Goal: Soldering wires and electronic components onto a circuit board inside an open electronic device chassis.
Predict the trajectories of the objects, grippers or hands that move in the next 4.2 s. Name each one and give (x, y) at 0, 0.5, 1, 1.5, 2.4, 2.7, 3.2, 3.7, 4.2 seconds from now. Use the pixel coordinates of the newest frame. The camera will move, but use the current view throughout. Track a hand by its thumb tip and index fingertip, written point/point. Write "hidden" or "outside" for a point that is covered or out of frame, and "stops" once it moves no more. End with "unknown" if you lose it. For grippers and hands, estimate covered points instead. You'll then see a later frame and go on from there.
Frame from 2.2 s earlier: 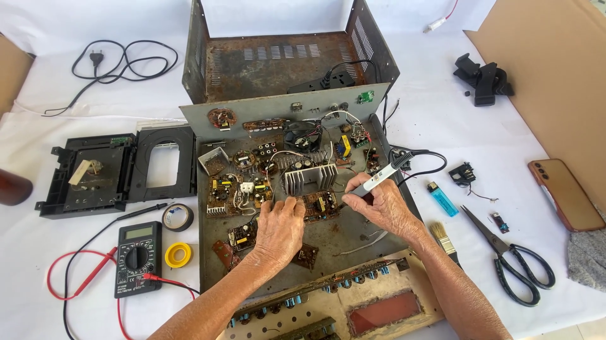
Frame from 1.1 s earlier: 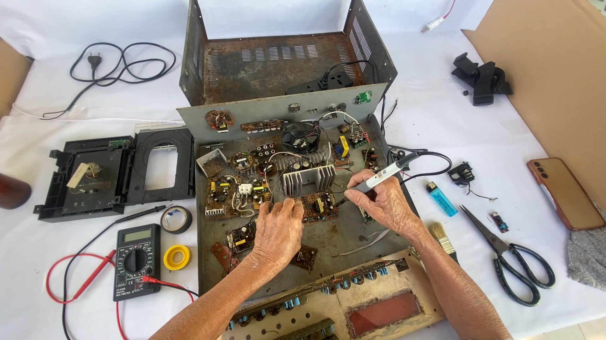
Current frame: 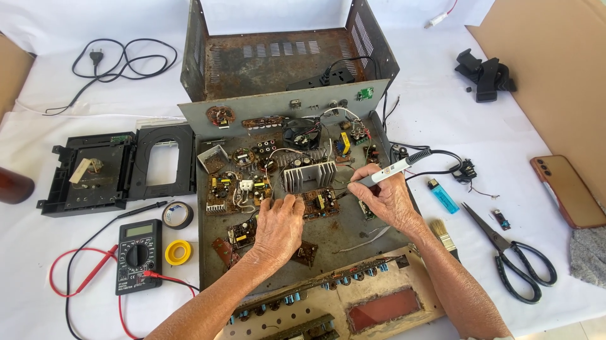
white and grey soldering iron: (383, 175) (383, 175) (385, 175) (383, 174) (375, 178) stops
right hand: (348, 185)/(351, 173) (345, 188)/(347, 176) (344, 188)/(347, 175) (344, 190)/(347, 177) (341, 192)/(344, 178) (340, 193)/(343, 179) (350, 186)/(346, 175) (343, 189)/(345, 186) (338, 191)/(340, 181)

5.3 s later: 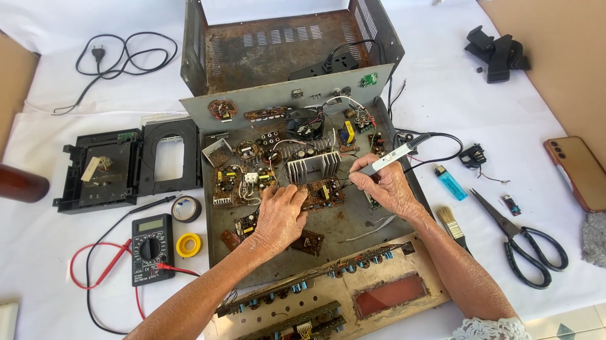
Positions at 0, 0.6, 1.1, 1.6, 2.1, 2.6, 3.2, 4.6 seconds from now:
white and grey soldering iron: (385, 161) (386, 159) (385, 161) (385, 166) (380, 171) (374, 176) (370, 181) (368, 186)
right hand: (349, 170)/(351, 165) (345, 178)/(348, 166) (349, 172)/(352, 171) (350, 183)/(351, 172) (347, 183)/(347, 175) (341, 190)/(346, 178) (345, 197)/(346, 189) (342, 194)/(350, 187)

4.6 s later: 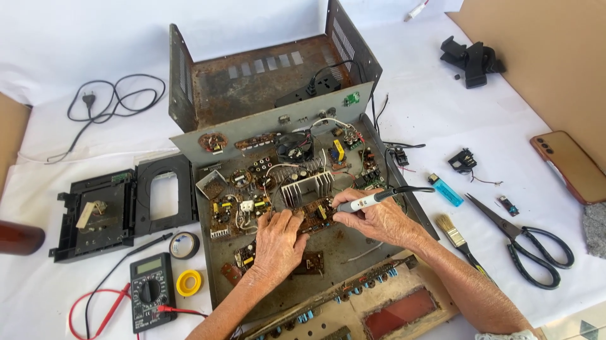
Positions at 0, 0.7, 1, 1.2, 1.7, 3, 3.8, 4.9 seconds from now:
white and grey soldering iron: (361, 203) (361, 203) (363, 204) (359, 209) (361, 207) (366, 192) stops
right hand: (336, 215)/(343, 207) (336, 220)/(349, 217) (337, 215)/(349, 209) (334, 220)/(344, 216) (334, 219)/(344, 213) (340, 204)/(338, 198) stops

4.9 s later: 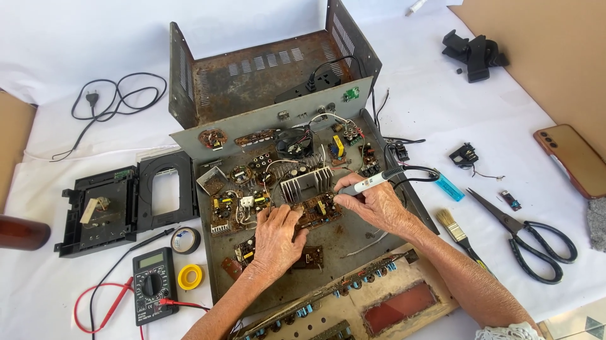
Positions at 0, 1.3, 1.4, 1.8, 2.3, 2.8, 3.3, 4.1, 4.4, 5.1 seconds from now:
white and grey soldering iron: (365, 185) (363, 185) (363, 184) (365, 184) (365, 185) (374, 179) (365, 184) (407, 169) (428, 162) (466, 148)
left hand: (303, 232)/(301, 213) (303, 230)/(299, 210) (304, 230)/(299, 210) (303, 230)/(299, 211) (303, 231)/(300, 212) (303, 231)/(300, 212) (303, 230)/(300, 212) (303, 231)/(299, 211) (299, 231)/(297, 214) (331, 224)/(333, 211)
right hand: (338, 197)/(336, 191) (337, 199)/(337, 191) (339, 202)/(338, 192) (336, 204)/(338, 189) (335, 199)/(339, 188) (340, 192)/(340, 185) (337, 195)/(335, 187) (360, 182)/(357, 175) (375, 175)/(370, 167) (437, 147)/(414, 148)

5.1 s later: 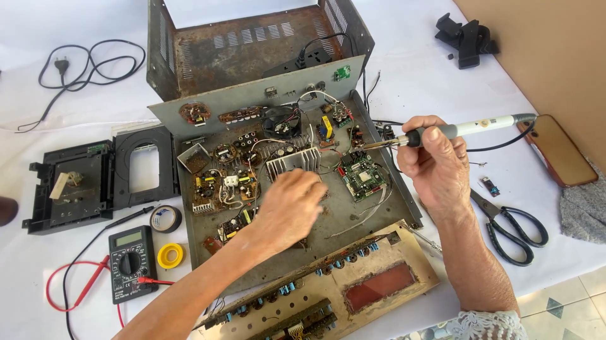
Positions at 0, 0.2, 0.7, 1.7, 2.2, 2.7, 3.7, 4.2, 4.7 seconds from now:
white and grey soldering iron: (458, 130) (464, 128) (456, 132) (427, 157) (417, 153) (418, 159) (424, 165) stops
left hand: (319, 206)/(322, 192) (347, 207)/(360, 190) (345, 211)/(356, 196) (346, 210)/(354, 198) (350, 221)/(361, 205) (350, 219)/(359, 209) (315, 278)/(316, 262) (341, 220)/(354, 196) (345, 211)/(348, 184)
right hand: (430, 128)/(407, 129) (442, 123)/(417, 125) (424, 131)/(403, 130) (387, 157)/(387, 155) (380, 160)/(383, 156) (380, 162)/(382, 157) (387, 166)/(389, 159) (392, 162)/(392, 157) (393, 162)/(394, 157)

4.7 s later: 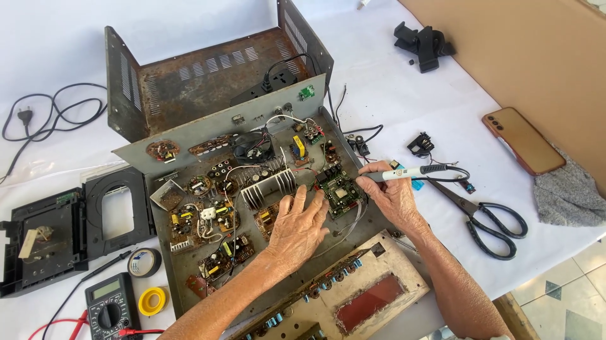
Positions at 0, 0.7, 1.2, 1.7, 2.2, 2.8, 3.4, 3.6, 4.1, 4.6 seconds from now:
white and grey soldering iron: (396, 175) (394, 176) (391, 178) (393, 178) (393, 176) (394, 175) (410, 170) (401, 173) (392, 175) (394, 173)
left hand: (325, 231)/(324, 203) (323, 235)/(325, 206) (322, 233)/(324, 206) (318, 229)/(324, 206) (318, 218)/(325, 200) (321, 180)/(317, 171) (323, 182)/(320, 171) (323, 181)/(319, 172) (322, 179)/(321, 170) (325, 177)/(320, 175)
right hand: (363, 177)/(364, 172) (365, 175)/(365, 171) (363, 177)/(364, 173) (365, 175)/(365, 173) (365, 172)/(366, 171) (365, 172)/(365, 171) (368, 170)/(368, 171) (359, 179)/(360, 178) (351, 178)/(357, 189) (352, 180)/(353, 179)

